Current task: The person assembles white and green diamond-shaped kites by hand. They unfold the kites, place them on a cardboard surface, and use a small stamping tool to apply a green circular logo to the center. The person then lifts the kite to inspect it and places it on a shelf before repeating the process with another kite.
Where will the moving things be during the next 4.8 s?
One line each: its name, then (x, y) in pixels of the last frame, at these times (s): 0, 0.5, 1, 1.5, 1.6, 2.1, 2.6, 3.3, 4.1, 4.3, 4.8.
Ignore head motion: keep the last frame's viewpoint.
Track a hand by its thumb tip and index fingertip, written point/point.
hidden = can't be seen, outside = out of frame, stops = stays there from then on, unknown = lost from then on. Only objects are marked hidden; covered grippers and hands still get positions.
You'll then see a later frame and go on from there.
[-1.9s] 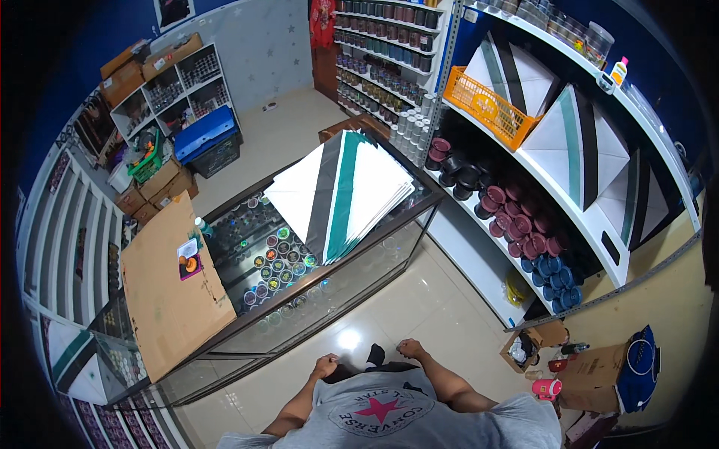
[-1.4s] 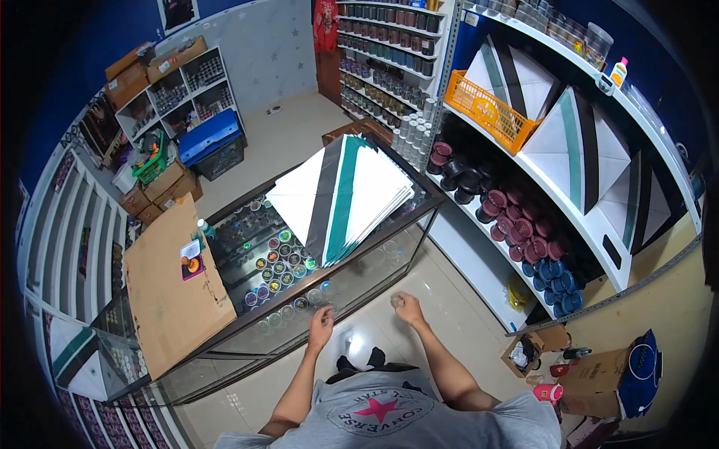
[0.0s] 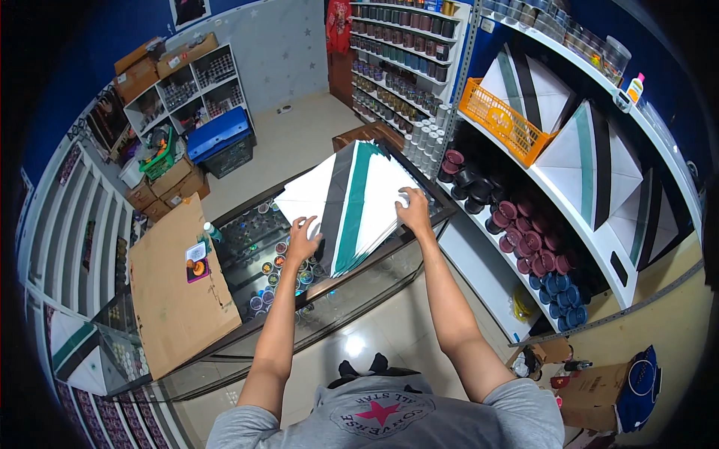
white kite with green and gray stripes: (344, 203) (343, 205) (343, 203) (344, 202) (343, 201) (344, 197) (347, 199) (340, 213) (279, 250) (260, 263) (230, 284)
left hand: (321, 236)/(316, 217) (323, 247)/(320, 230) (322, 247)/(319, 230) (324, 247)/(319, 230) (323, 247)/(319, 230) (315, 240)/(311, 226) (273, 209)/(267, 201) (255, 235)/(254, 230) (195, 281)/(195, 276) (180, 295)/(179, 291) (160, 315)/(159, 310)
right hand: (399, 203)/(401, 191) (400, 198)/(403, 190) (399, 200)/(402, 193) (402, 195)/(403, 187) (400, 196)/(401, 189) (402, 194)/(399, 189) (419, 199)/(416, 193) (415, 207)/(412, 199) (353, 234)/(349, 227) (329, 244)/(327, 237) (289, 271)/(287, 263)

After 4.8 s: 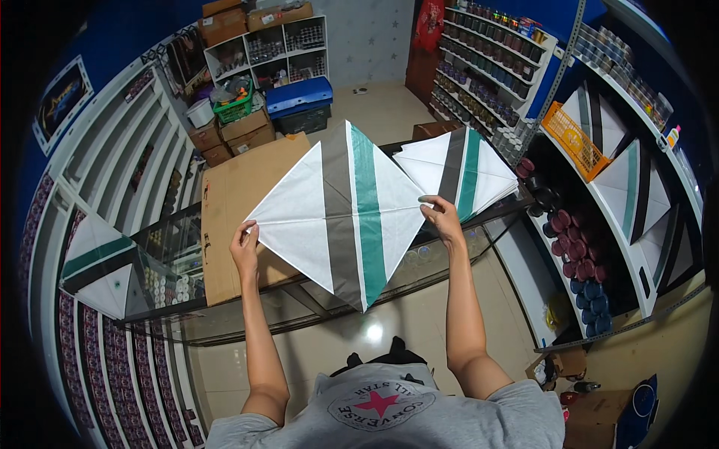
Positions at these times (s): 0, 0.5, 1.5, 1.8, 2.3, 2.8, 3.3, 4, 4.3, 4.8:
white kite with green and gray stripes: (346, 214) (350, 209) (350, 209) (342, 210) (315, 216) (275, 224) (258, 227) (261, 205) (263, 199) (262, 194)
left hand: (257, 228)/(256, 223) (259, 226)/(259, 222) (260, 227)/(259, 225) (254, 231)/(252, 228) (230, 241)/(229, 238) (199, 250)/(199, 246) (188, 253)/(189, 250) (197, 249)/(195, 245) (201, 252)/(199, 249) (203, 251)/(202, 247)
right hand: (422, 208)/(420, 202) (423, 203)/(421, 196) (420, 200)/(417, 194) (413, 200)/(410, 194) (388, 201)/(385, 195) (348, 206)/(347, 199) (329, 208)/(328, 201) (327, 180)/(326, 170) (321, 191)/(319, 180) (318, 203)/(314, 192)

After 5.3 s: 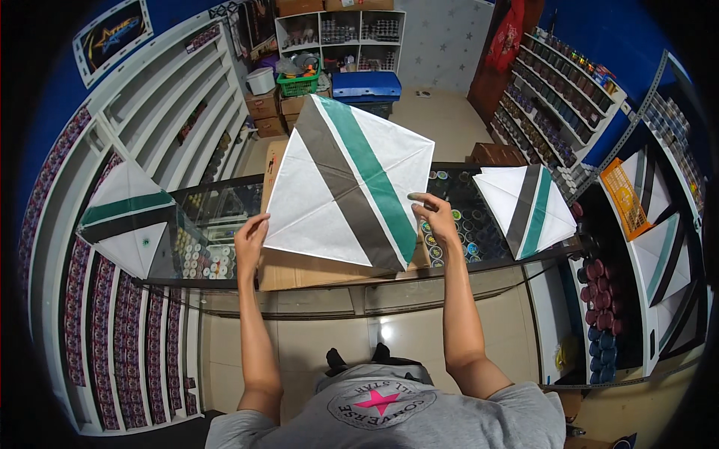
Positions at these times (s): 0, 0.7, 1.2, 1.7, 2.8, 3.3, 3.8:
white kite with green and gray stripes: (353, 189) (340, 191) (337, 192) (336, 179) (330, 182) (324, 190) (315, 196)
left hand: (266, 223)/(268, 217) (277, 190)/(279, 183) (276, 193)/(277, 186) (270, 185)/(271, 178) (259, 170)/(257, 161) (242, 160)/(239, 150) (232, 184)/(230, 175)
right hand: (413, 209)/(410, 198) (405, 207)/(400, 196) (403, 203)/(398, 193) (405, 203)/(401, 194) (422, 214)/(418, 202) (419, 210)/(414, 198) (407, 188)/(404, 179)

